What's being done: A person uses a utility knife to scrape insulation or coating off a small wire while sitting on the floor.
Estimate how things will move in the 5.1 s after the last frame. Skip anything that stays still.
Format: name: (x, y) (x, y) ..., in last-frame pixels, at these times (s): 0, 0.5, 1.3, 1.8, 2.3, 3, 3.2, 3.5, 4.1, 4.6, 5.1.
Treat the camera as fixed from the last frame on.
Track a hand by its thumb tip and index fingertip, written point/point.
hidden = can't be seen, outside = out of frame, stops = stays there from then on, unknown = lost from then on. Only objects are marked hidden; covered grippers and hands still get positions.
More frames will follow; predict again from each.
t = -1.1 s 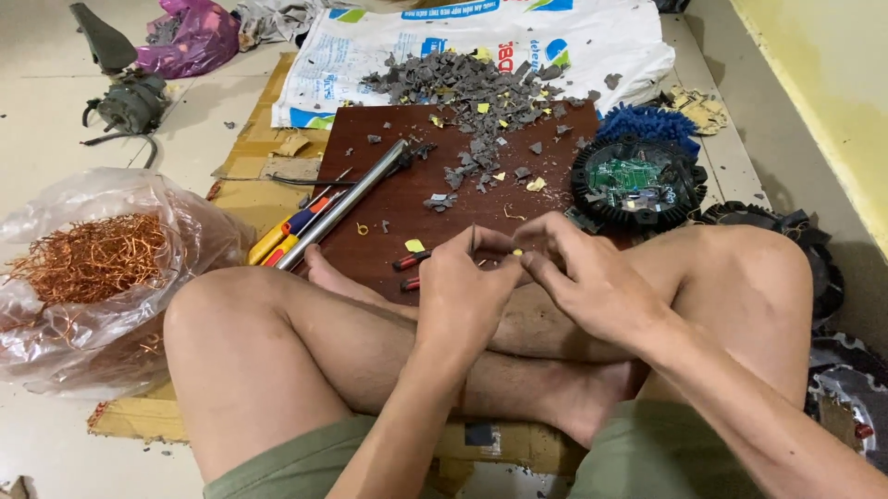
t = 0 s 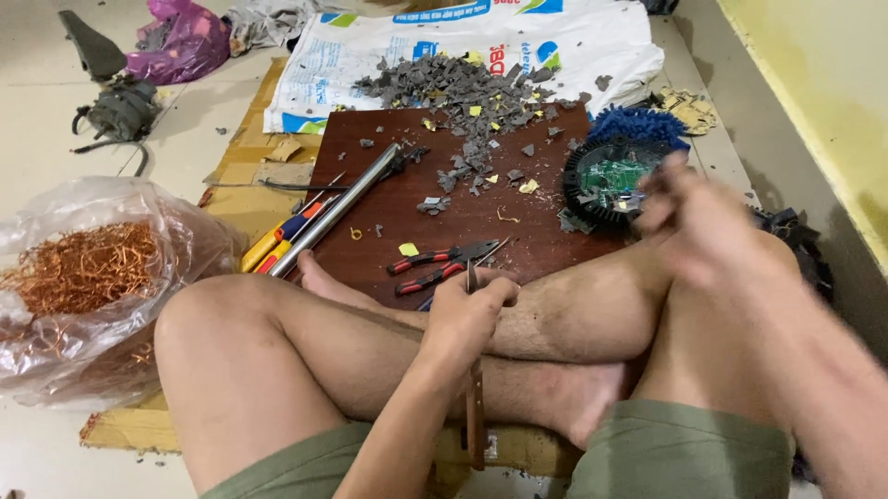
knife with wooden handle: (475, 371) (511, 369) (477, 352) stops
small dark coil with thin wire: (662, 180) (887, 197) (559, 223) (531, 257) (522, 278) (522, 256) (500, 286) (606, 212) (555, 254) (512, 289) hidden
left hand: (511, 293)/(512, 292) (551, 299)/(559, 295) (525, 231)/(516, 214) (532, 258)/(519, 258) (516, 278)/(528, 288) (527, 264)/(536, 269) (500, 273)/(528, 272) (496, 272)/(509, 280) (534, 266)/(545, 268) (505, 273)/(522, 286) (518, 320)/(533, 323)
right hand: (677, 153)/(648, 184) (880, 194)/outside (554, 206)/(553, 224) (515, 232)/(514, 253) (511, 266)/(502, 286) (522, 220)/(529, 239) (483, 285)/(494, 293) (592, 215)/(585, 212) (566, 254)/(572, 250) (505, 318)/(511, 289) (505, 277)/(477, 242)

